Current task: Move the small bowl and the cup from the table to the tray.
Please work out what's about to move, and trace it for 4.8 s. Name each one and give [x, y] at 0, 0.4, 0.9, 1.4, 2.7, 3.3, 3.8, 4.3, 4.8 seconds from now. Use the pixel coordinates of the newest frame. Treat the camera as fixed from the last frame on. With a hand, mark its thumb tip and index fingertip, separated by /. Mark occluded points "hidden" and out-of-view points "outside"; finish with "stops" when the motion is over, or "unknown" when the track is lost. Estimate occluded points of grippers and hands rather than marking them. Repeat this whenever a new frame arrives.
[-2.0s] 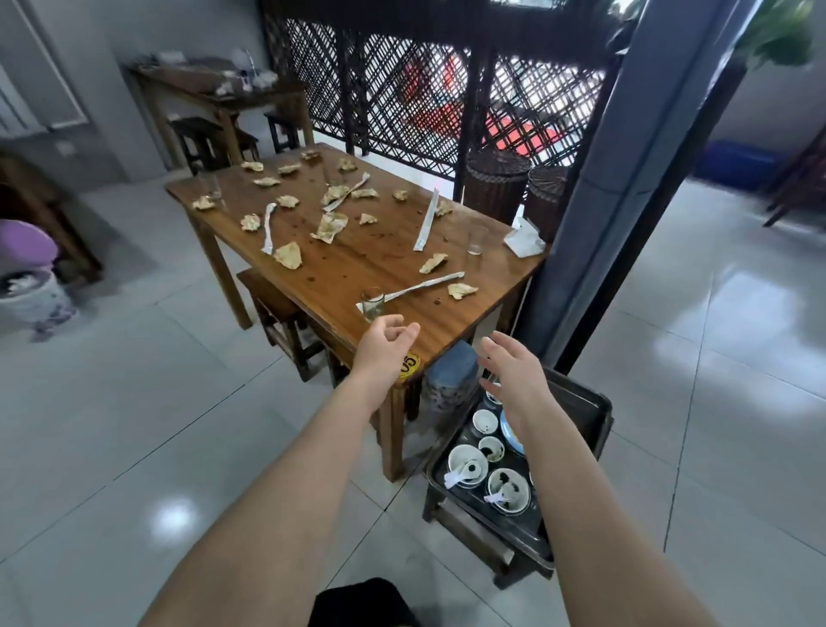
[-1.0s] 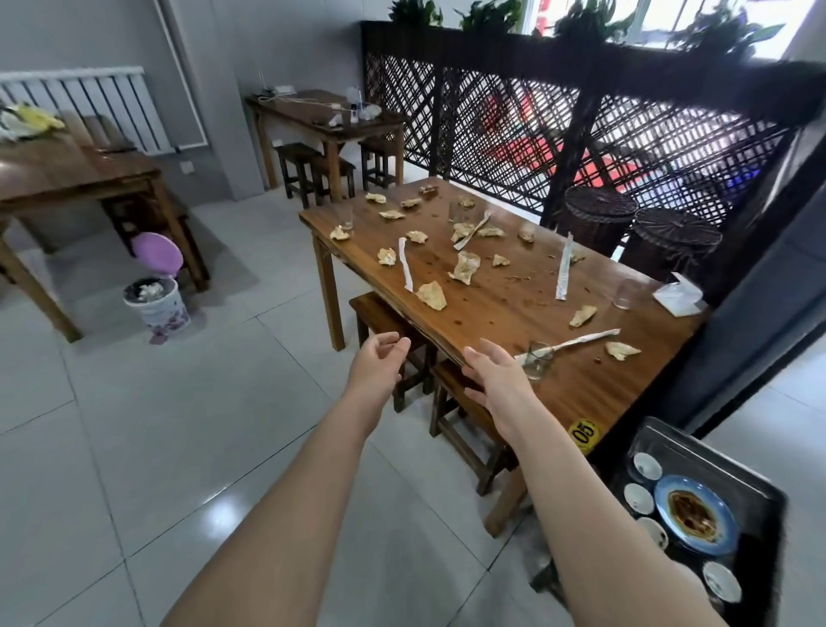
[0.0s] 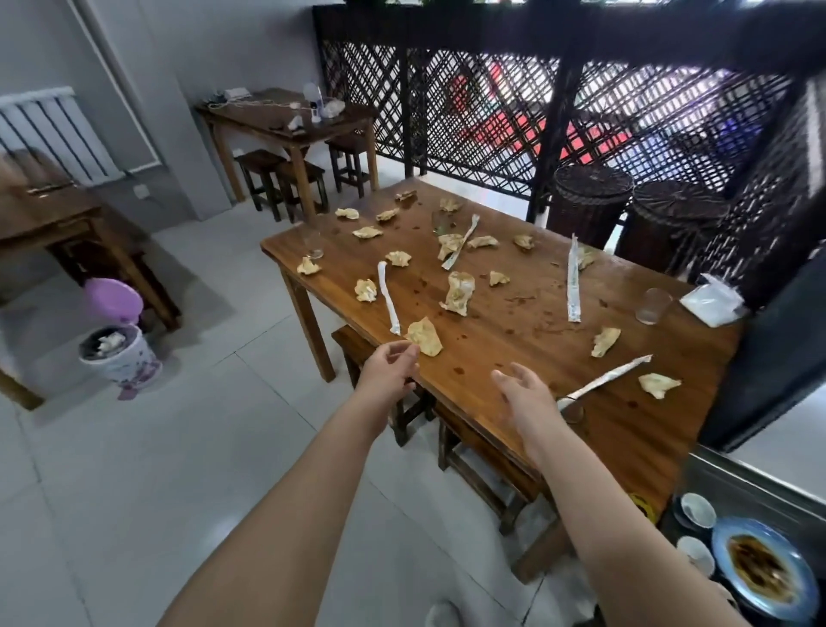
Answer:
green-tinted glass cup: [570, 408] [570, 408] [570, 408] [570, 408] [584, 404] [637, 356] [659, 327] [666, 338] [655, 328]
ribbed clear glass cup: [653, 306] [653, 306] [653, 306] [653, 306] [653, 306] [653, 306] [653, 306] [656, 307] [638, 300]
left hand: [416, 344]/[412, 344] [487, 308]/[485, 310] [546, 308]/[544, 311] [570, 321]/[569, 325] [580, 346]/[577, 350] [627, 311]/[614, 314] [659, 296]/[635, 285] [670, 308]/[656, 294] [653, 297]/[641, 290]
right hand: [493, 369]/[509, 362] [539, 337]/[553, 339] [589, 348]/[605, 353] [582, 378]/[602, 389] [570, 390]/[594, 400] [629, 339]/[648, 353] [659, 313]/[673, 320] [668, 319]/[678, 334] [656, 310]/[666, 325]

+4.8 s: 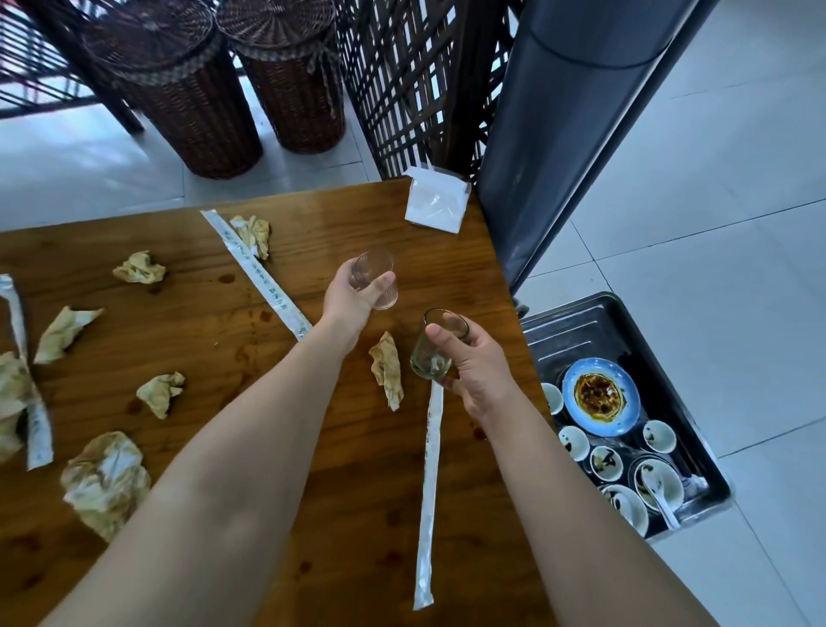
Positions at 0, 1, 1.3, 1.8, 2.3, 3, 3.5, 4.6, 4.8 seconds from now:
green-tinted glass cup: [439, 344] [490, 549] outside outside outside outside outside outside outside
ribbed clear glass cup: [374, 279] [379, 449] [461, 531] outside outside outside outside [783, 417] [772, 402]
left hand: [391, 273]/[365, 258] [398, 449]/[381, 402] [495, 545]/[465, 463] outside outside outside outside [816, 404]/[767, 384] [799, 387]/[753, 370]
right hand: [424, 327]/[440, 315] [475, 523]/[495, 499] outside/[590, 588] outside outside outside outside outside outside/[824, 365]

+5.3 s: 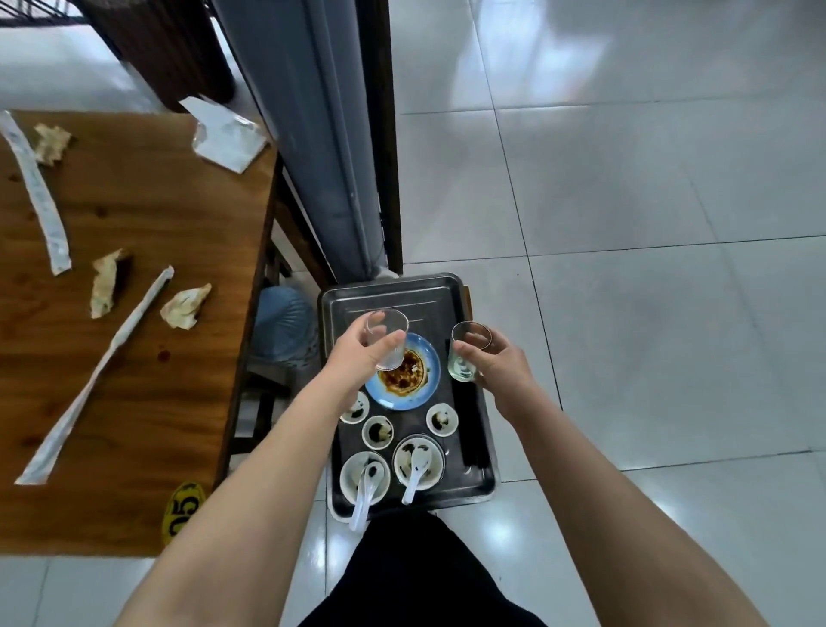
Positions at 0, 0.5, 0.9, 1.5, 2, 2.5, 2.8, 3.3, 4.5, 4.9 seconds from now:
green-tinted glass cup: [467, 352] [443, 329] [445, 314] [452, 317] [449, 320] stops
ribbed clear glass cup: [386, 339] [396, 320] [402, 302] [418, 311] [421, 315] [420, 322] stops
left hand: [404, 333]/[388, 314] [410, 317]/[395, 303] [413, 301]/[401, 287] [426, 315]/[417, 298] [430, 322]/[420, 302] [429, 332]/[421, 309] [429, 332]/[419, 305] [423, 327]/[406, 301] [354, 261]/[331, 241] [313, 306]/[272, 269]
right hand: [450, 345]/[462, 329] [427, 326]/[443, 313] [432, 315]/[449, 299] [439, 322]/[455, 303] [434, 327]/[450, 310] [439, 331]/[453, 307] [439, 332]/[453, 307] [440, 328]/[459, 309] [411, 264]/[428, 247] [386, 295]/[400, 238]

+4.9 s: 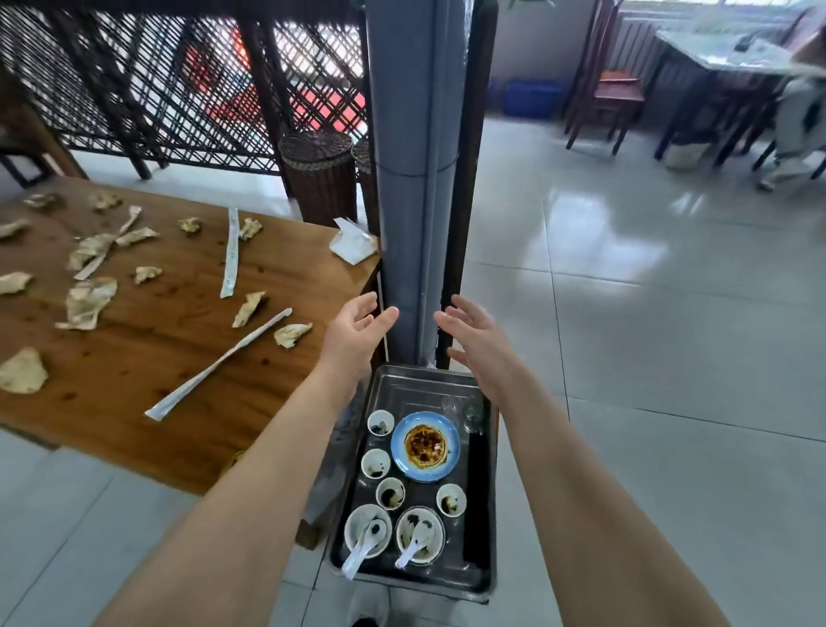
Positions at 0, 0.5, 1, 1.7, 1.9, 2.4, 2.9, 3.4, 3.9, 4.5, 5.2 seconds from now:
left hand: [394, 304]/[375, 290] [273, 352]/[254, 333] outside outside outside outside outside outside outside outside outside
right hand: [433, 310]/[448, 292] [325, 356]/[348, 319] [53, 433]/[111, 384] outside outside outside outside outside outside outside outside

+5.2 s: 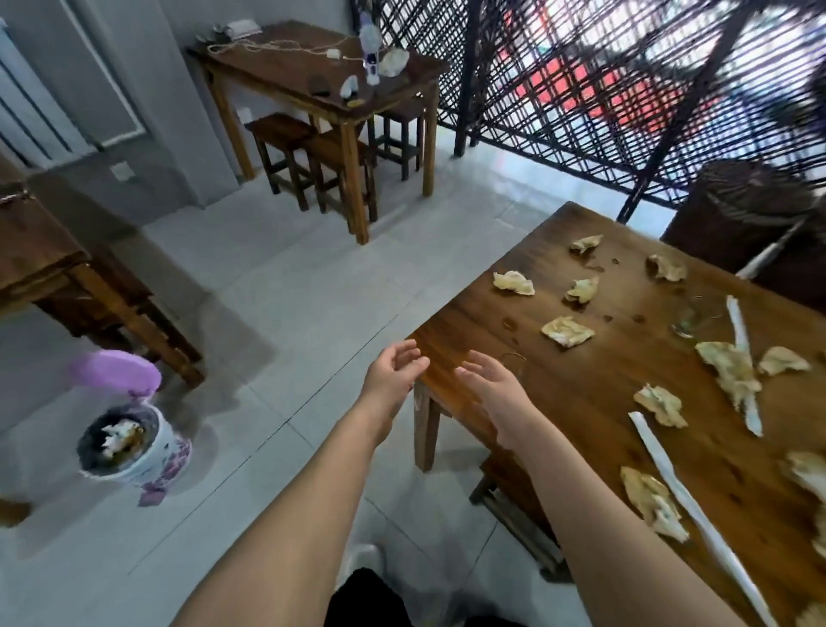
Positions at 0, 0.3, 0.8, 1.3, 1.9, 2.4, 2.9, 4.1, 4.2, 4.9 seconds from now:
smooth clear glass cup: [511, 368] [511, 368] [511, 368] [511, 368] [520, 377] [578, 384] [654, 387] [709, 377] [705, 382] [728, 381]
left hand: [423, 354]/[416, 341] [444, 333]/[442, 323] [470, 330]/[470, 323] [485, 328]/[484, 323] [494, 332]/[490, 321] [543, 339]/[539, 329] [617, 330]/[609, 323] [711, 326]/[697, 304] [710, 327]/[698, 306] [722, 325]/[710, 310]
right hand: [453, 365]/[466, 352] [481, 350]/[499, 351] [515, 368]/[545, 372] [495, 364]/[528, 358] [502, 369]/[531, 363] [572, 367]/[597, 370] [649, 362]/[671, 371] [713, 351]/[726, 368] [708, 356]/[723, 374] [735, 355]/[748, 370]

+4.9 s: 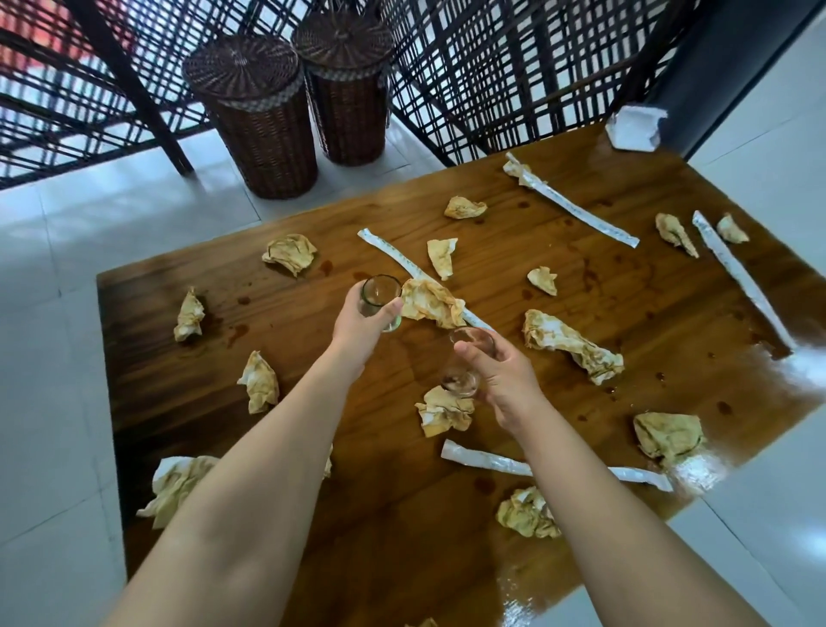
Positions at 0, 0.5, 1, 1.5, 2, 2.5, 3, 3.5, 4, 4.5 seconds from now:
smooth clear glass cup: [467, 362] [528, 407] [736, 536] outside outside outside outside outside outside outside
green-tinted glass cup: [381, 303] [446, 342] [582, 471] outside outside outside outside outside outside outside
left hand: [400, 299]/[371, 281] [470, 341]/[438, 309] [624, 476]/[581, 424] outside outside outside outside outside outside outside
right hand: [450, 342]/[463, 331] [518, 382]/[534, 370] [749, 520]/[721, 471] outside outside outside outside outside outside outside

